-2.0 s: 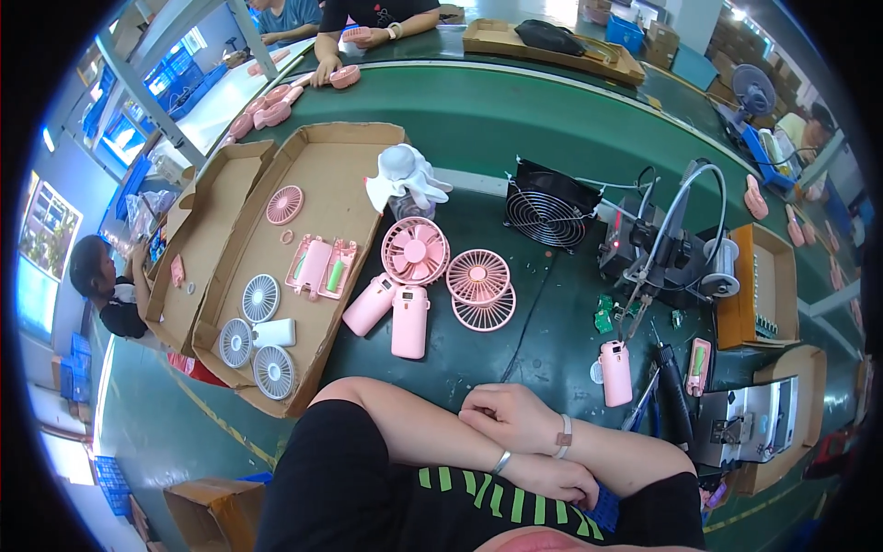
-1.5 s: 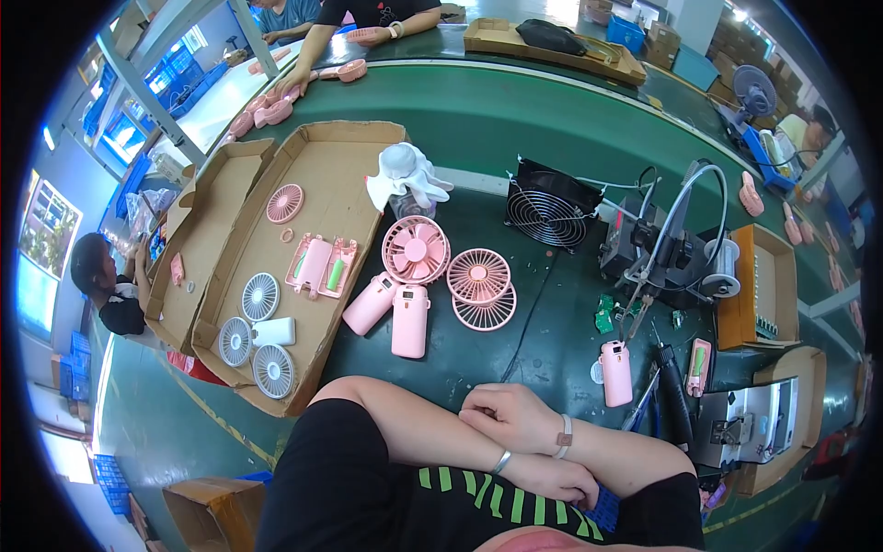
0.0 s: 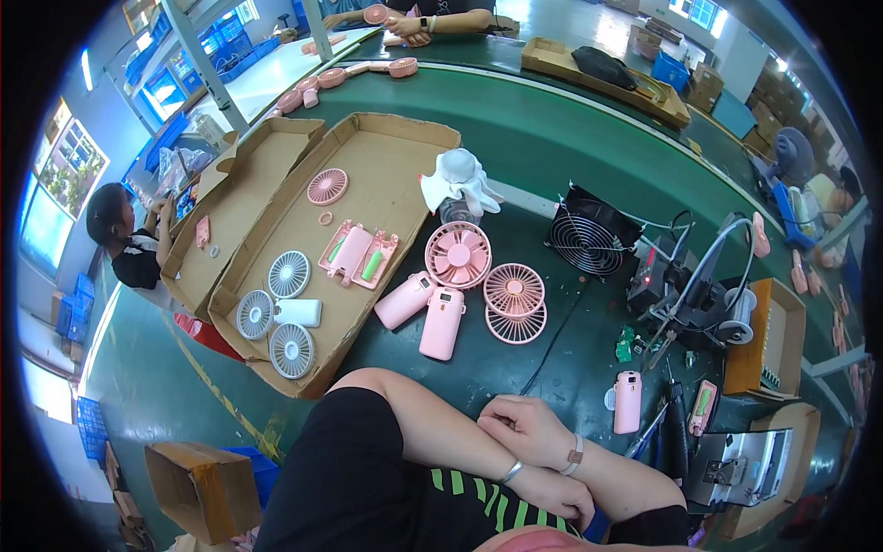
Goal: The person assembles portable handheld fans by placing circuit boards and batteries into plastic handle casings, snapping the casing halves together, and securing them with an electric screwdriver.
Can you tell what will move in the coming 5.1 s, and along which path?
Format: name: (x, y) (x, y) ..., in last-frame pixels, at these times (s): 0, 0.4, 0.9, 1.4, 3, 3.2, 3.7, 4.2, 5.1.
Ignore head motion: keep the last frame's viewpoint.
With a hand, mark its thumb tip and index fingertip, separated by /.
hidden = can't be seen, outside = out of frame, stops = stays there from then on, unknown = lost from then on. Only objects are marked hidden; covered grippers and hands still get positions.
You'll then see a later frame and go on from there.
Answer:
left hand: (572, 522)/(577, 533) (572, 522)/(577, 533) (570, 522)/(575, 533) (561, 520)/(572, 530) (557, 507)/(567, 520) stops
right hand: (487, 422)/(487, 422) (486, 423)/(488, 423) (486, 424)/(488, 424) (475, 422)/(482, 422) (452, 402)/(451, 398) stops

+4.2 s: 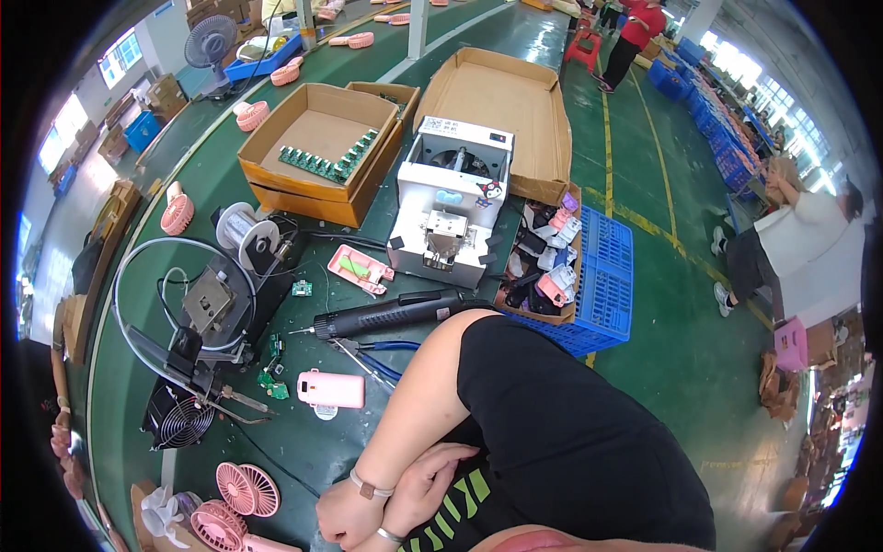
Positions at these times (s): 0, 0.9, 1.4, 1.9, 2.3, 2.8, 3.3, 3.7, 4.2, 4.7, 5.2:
left hand: (453, 464)/(471, 451) (454, 464)/(471, 453) (453, 465)/(470, 453) (456, 464)/(474, 451) (468, 457)/(484, 444) (471, 440)/(488, 429) (465, 435)/(479, 423) (471, 433)/(486, 421) (473, 432)/(491, 417) stops

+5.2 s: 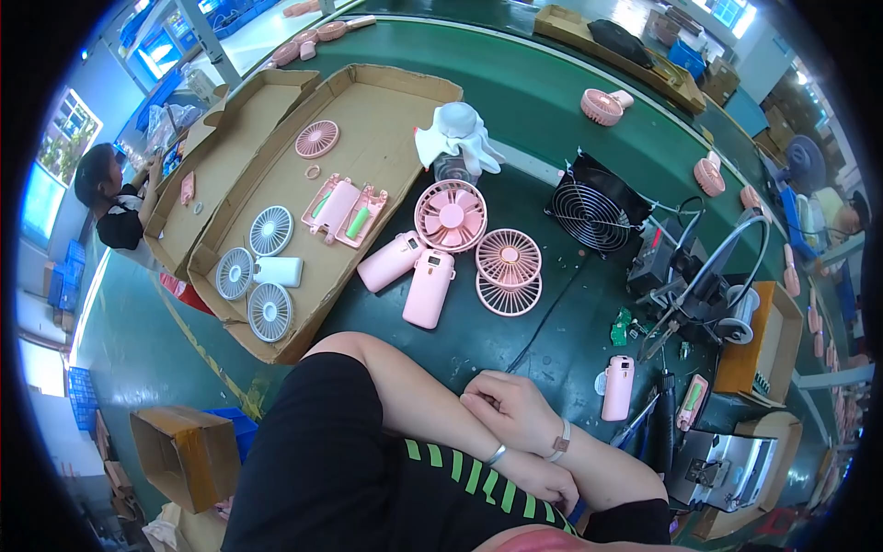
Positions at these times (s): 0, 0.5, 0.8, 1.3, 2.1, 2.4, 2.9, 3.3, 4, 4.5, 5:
left hand: (555, 505)/(562, 518) (552, 505)/(559, 518) (553, 507)/(560, 518) (551, 505)/(559, 518) (552, 505)/(558, 518) (554, 506)/(561, 518) (551, 503)/(559, 515) (555, 501)/(564, 513) (547, 510)/(556, 520) (537, 493)/(545, 509) (535, 488)/(545, 503)
right hand: (470, 400)/(472, 399) (468, 400)/(472, 400) (469, 400)/(473, 400) (469, 400)/(473, 401) (468, 400)/(473, 401) (470, 398)/(471, 398) (470, 404)/(473, 402) (473, 395)/(476, 396) (465, 398)/(469, 399) (448, 381)/(446, 380) (433, 370)/(434, 365)

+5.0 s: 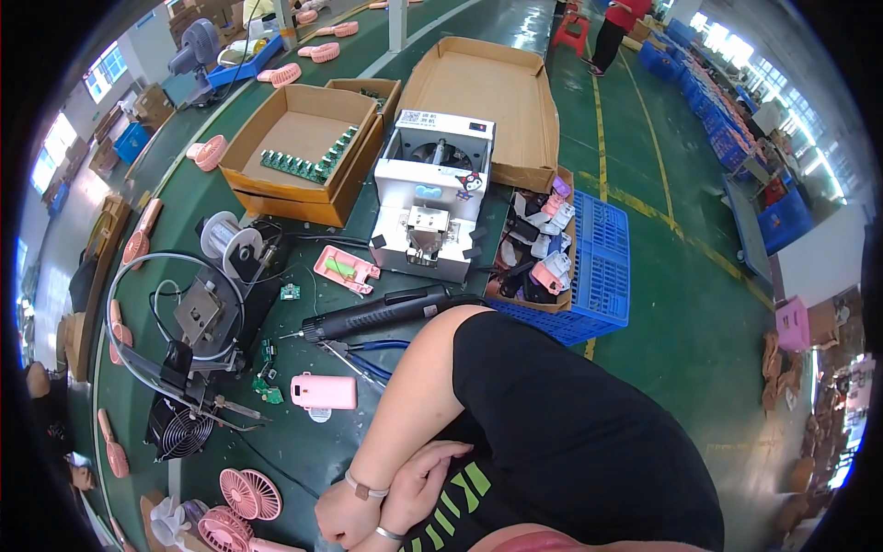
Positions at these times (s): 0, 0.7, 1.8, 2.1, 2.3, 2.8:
left hand: (446, 460)/(466, 445) (452, 461)/(465, 452) (464, 438)/(475, 428) (447, 449)/(456, 434) (451, 447)/(460, 431) (423, 411)/(435, 397)
right hand: (349, 542)/(350, 534) (349, 541)/(350, 534) (365, 536)/(363, 523) (355, 547)/(356, 536) outside (264, 545)/(254, 532)

